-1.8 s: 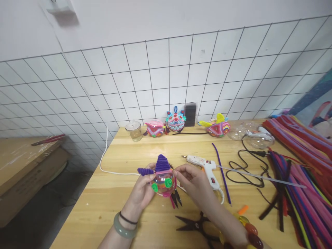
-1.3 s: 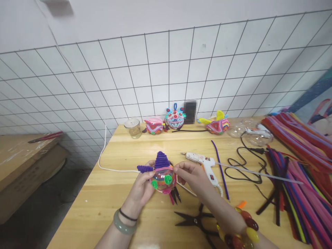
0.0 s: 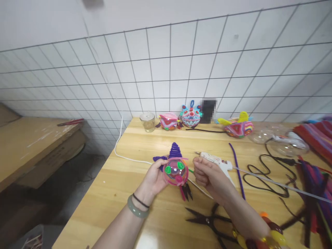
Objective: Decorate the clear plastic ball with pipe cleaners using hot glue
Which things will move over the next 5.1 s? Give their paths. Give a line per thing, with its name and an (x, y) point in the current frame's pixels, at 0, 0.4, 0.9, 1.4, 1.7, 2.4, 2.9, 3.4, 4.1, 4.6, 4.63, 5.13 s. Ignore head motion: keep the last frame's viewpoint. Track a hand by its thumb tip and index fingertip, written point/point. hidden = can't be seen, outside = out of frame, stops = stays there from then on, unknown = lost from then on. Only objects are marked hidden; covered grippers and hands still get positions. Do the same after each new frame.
clear plastic ball decorated with purple ears and green eyes: (175, 171) (170, 168) (168, 169) (169, 171) (168, 167) (178, 173) (177, 174) (175, 171) (175, 169) (175, 169) (174, 168) (166, 162)
left hand: (169, 162)/(174, 161) (165, 159)/(170, 157) (166, 159)/(169, 160) (168, 161)/(170, 161) (165, 158)/(165, 157) (172, 166)/(171, 153) (175, 169)/(174, 159) (170, 164)/(168, 154) (168, 162)/(166, 150) (169, 162)/(166, 152) (167, 161)/(166, 151) (159, 156)/(161, 151)
right hand: (193, 162)/(196, 165) (186, 166)/(189, 168) (183, 194)/(162, 181) (183, 191)/(164, 179) (180, 199)/(166, 192) (197, 171)/(194, 169) (190, 170)/(191, 176) (205, 175)/(205, 183) (205, 163)/(207, 175) (195, 160)/(192, 167) (197, 160)/(196, 167) (230, 218)/(231, 224)

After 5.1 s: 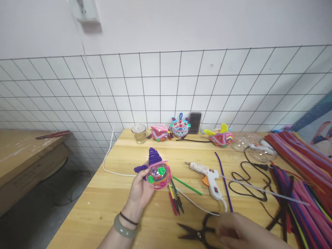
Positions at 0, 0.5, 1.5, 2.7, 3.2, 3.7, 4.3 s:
clear plastic ball decorated with purple ears and green eyes: (158, 174) (166, 184) (157, 174) (166, 183) (161, 176) (154, 170) (159, 177)
left hand: (150, 169)/(153, 163) (159, 175)/(162, 167) (150, 168)/(154, 165) (158, 174)/(160, 170) (152, 169)/(155, 166) (146, 166)/(148, 162) (151, 171)/(155, 167)
right hand: (220, 230)/(222, 235) (179, 189)/(174, 182) unknown

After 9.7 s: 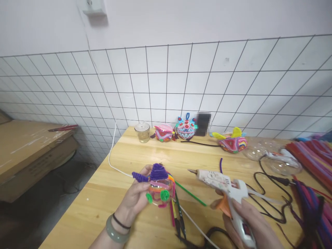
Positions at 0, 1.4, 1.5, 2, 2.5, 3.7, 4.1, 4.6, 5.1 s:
clear plastic ball decorated with purple ears and green eyes: (160, 190) (172, 198) (172, 198) (172, 198) (173, 198) (171, 201) (174, 200) (175, 195) (186, 187)
white hot glue gun: (231, 191) (213, 184) stops
left hand: (151, 184)/(154, 169) (168, 192)/(167, 177) (168, 192)/(167, 177) (168, 191)/(167, 178) (167, 190)/(167, 177) (164, 191)/(167, 177) (166, 188)/(171, 175) (153, 172)/(172, 171) (164, 176)/(163, 177)
right hand: (226, 192)/(218, 207) (190, 193)/(187, 196) (189, 192)/(187, 196) (187, 191)/(187, 200) (185, 190)/(185, 198) (180, 191)/(181, 196) (182, 188)/(168, 199) (184, 187)/(169, 202) (194, 183)/(182, 191)

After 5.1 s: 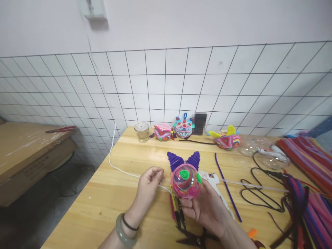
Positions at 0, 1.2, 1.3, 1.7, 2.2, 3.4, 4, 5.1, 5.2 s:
clear plastic ball decorated with purple ears and green eyes: (185, 181) (189, 178) (189, 178) (190, 178) (189, 176) (190, 176) stops
left hand: (165, 171)/(163, 173) (170, 191)/(179, 177) (171, 192)/(179, 176) (170, 190)/(180, 176) (171, 190)/(178, 174) (174, 194)/(179, 177) (176, 197)/(178, 178) (180, 200)/(182, 178) (180, 201)/(181, 178)
right hand: (193, 177)/(182, 185) (197, 177)/(184, 182) (197, 176)/(184, 181) (197, 174)/(183, 179) (198, 172)/(184, 170) (198, 170)/(183, 171) (198, 170)/(185, 173) (199, 169)/(185, 175) (199, 169)/(185, 176)

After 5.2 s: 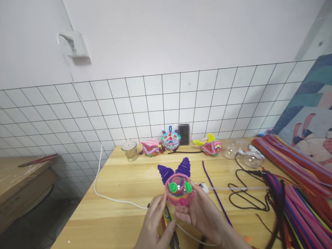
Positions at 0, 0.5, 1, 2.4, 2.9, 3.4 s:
clear plastic ball decorated with purple ears and green eyes: (179, 190) (179, 190) (169, 206) (164, 214) (160, 206) (161, 205)
left hand: (171, 221)/(168, 195) (169, 225)/(166, 195) (141, 194)/(141, 183) (163, 221)/(164, 192) (165, 218)/(162, 188) (167, 221)/(165, 192)
right hand: (185, 182)/(173, 191) (185, 181)/(172, 191) (177, 196)/(168, 191) (173, 207)/(168, 197) (175, 211)/(171, 206) (172, 213)/(172, 221)

